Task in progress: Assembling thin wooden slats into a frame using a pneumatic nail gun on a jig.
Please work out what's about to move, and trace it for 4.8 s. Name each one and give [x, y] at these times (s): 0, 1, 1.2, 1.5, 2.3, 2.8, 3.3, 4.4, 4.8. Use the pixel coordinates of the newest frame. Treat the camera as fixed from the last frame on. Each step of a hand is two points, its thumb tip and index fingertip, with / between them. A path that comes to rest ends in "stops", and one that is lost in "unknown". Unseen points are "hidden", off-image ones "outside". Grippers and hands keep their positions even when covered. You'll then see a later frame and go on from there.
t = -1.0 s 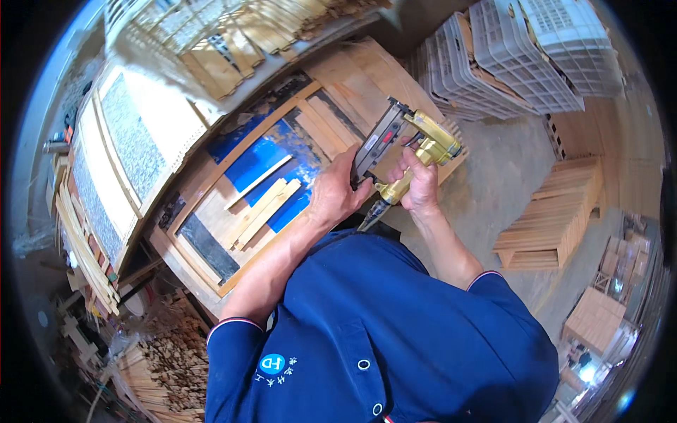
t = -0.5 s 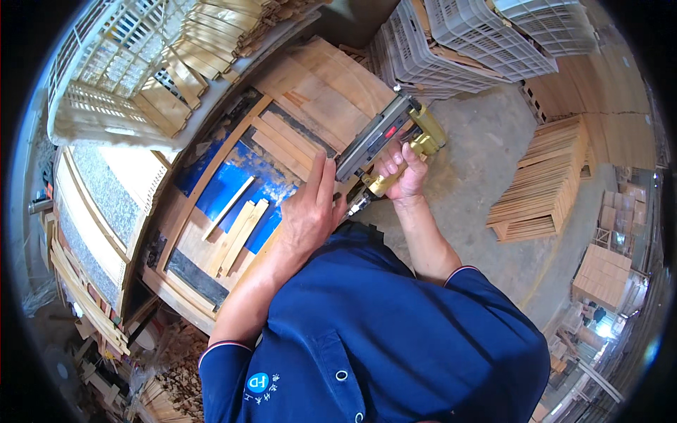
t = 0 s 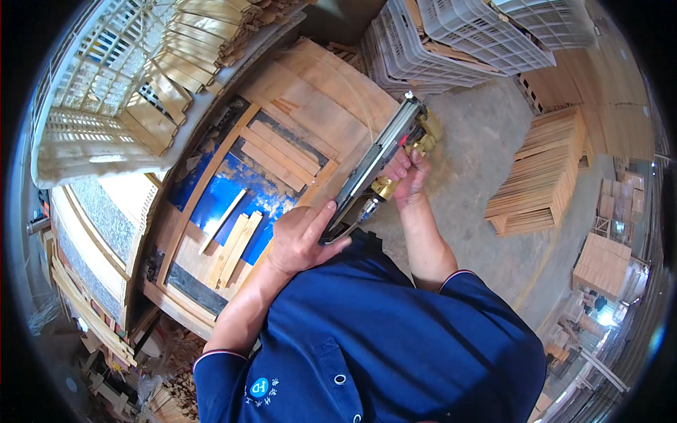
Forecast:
gold pneumatic nail gun: [398, 146] [415, 154] [419, 149] [418, 134] [414, 199] [421, 206] [428, 203] [385, 178] [338, 76]
copper-colored strip of nails: [286, 105] [310, 80] [315, 75] [340, 89] [378, 194] [391, 210] [401, 205] hidden hidden
left hand: [343, 236]/[335, 201] [291, 100]/[288, 99] [309, 89]/[306, 96] [323, 105]/[329, 108] [365, 175]/[360, 170] [380, 185]/[375, 182] [385, 180]/[383, 175] [292, 207]/[325, 169] [294, 174]/[297, 165]
right hand: [418, 150]/[403, 143] [432, 172]/[423, 159] [433, 166]/[424, 153] [430, 150]/[418, 134] [428, 184]/[412, 163] [436, 193]/[419, 168] [440, 189]/[423, 165] [410, 155]/[393, 151] [350, 89]/[349, 77]

